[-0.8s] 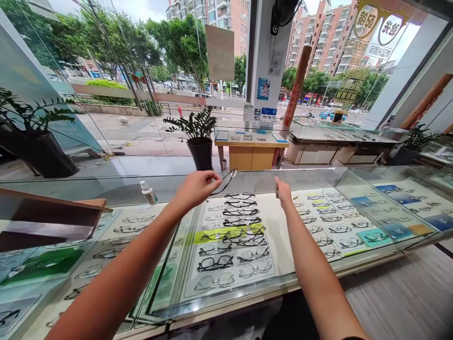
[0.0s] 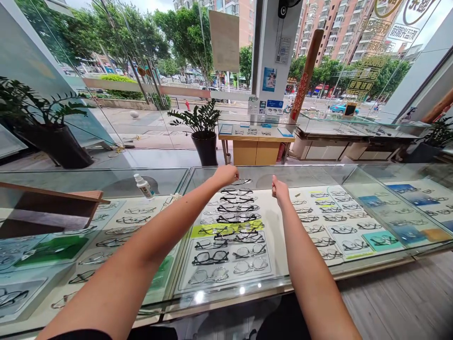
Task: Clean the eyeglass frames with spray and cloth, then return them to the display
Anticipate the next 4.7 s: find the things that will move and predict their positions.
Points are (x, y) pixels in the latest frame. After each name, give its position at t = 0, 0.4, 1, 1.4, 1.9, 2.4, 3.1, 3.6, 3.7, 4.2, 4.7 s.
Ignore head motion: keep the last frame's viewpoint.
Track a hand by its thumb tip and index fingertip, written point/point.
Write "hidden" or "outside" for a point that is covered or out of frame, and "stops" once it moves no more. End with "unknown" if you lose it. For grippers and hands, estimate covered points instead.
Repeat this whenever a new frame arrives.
thin dark-rimmed eyeglasses: (241, 182) (241, 185) (237, 191) (237, 191) (237, 191) (237, 191) (235, 191) (237, 186) (237, 185) outside (282, 254)
white display case drawer: hidden hidden outside (252, 309) (247, 312) outside stops
left hand: (236, 180)/(237, 180) (239, 183)/(238, 183) outside (199, 313)/(193, 325) (197, 326)/(191, 339) outside/(197, 319) outside/(186, 315) outside/(186, 326) outside/(187, 323) outside/(190, 330) outside/(187, 329)
right hand: (273, 173)/(274, 185) (271, 174)/(274, 186) (275, 170)/(277, 185) (269, 216)/(277, 228) (291, 272)/(303, 282) (256, 211)/(259, 216) (228, 189)/(240, 194) (229, 189)/(240, 186) (234, 195)/(242, 190) outside (274, 269)/(280, 247)

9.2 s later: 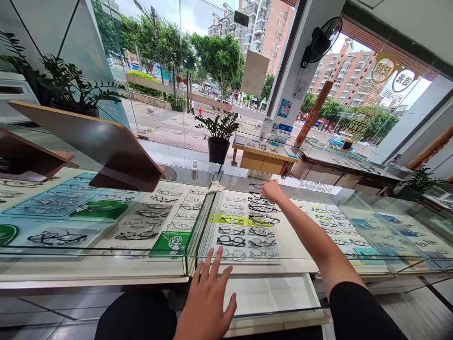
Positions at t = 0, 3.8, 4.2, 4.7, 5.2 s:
thin black eyeglasses: (260, 185) (285, 215) stops
right hand: (262, 188)/(261, 191) (247, 242)/(248, 237) (235, 302)/(248, 305) (274, 201)/(268, 200) (263, 198)/(262, 200)

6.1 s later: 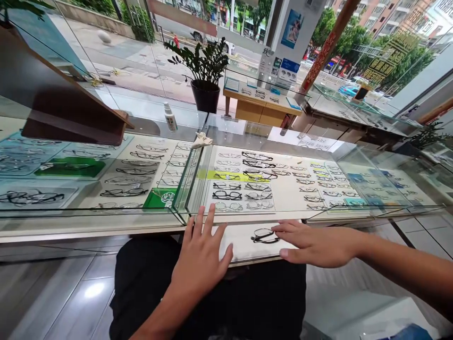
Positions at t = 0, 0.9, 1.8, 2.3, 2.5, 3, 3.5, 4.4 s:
black oval eyeglasses: (265, 236) (283, 185) (282, 181) stops
right hand: (281, 257)/(271, 235) (276, 194)/(283, 184) (278, 187)/(283, 181) (280, 187)/(283, 182) (280, 187)/(282, 182) (280, 184)/(278, 182) (247, 227)/(243, 228) (254, 160)/(256, 162)

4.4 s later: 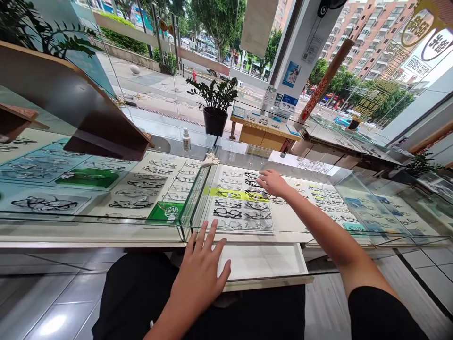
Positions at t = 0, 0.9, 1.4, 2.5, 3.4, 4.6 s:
black-rimmed eyeglasses: (256, 177) (264, 247) (286, 223) (284, 211) stops
right hand: (257, 180)/(258, 182) (281, 267)/(267, 246) (276, 234)/(283, 221) (280, 219)/(284, 211) (270, 238)/(272, 233) (260, 193)/(264, 182)

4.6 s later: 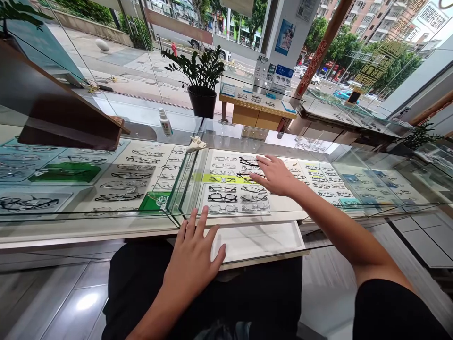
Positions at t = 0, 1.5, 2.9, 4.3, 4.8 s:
thick black eyeglasses: (253, 162) (283, 201) hidden (284, 206) (284, 206)
dark tortoiseshell eyeglasses: (251, 176) (251, 176) (255, 178) (241, 196) (245, 196)
left hand: (224, 242)/(220, 228) (225, 242)/(221, 227) (222, 243)/(220, 228) (235, 223)/(236, 225) (233, 227)/(234, 228)
right hand: (249, 175)/(255, 163) (280, 210)/(281, 202) (253, 189)/(256, 182) (250, 209)/(241, 201) (246, 201)/(242, 195)

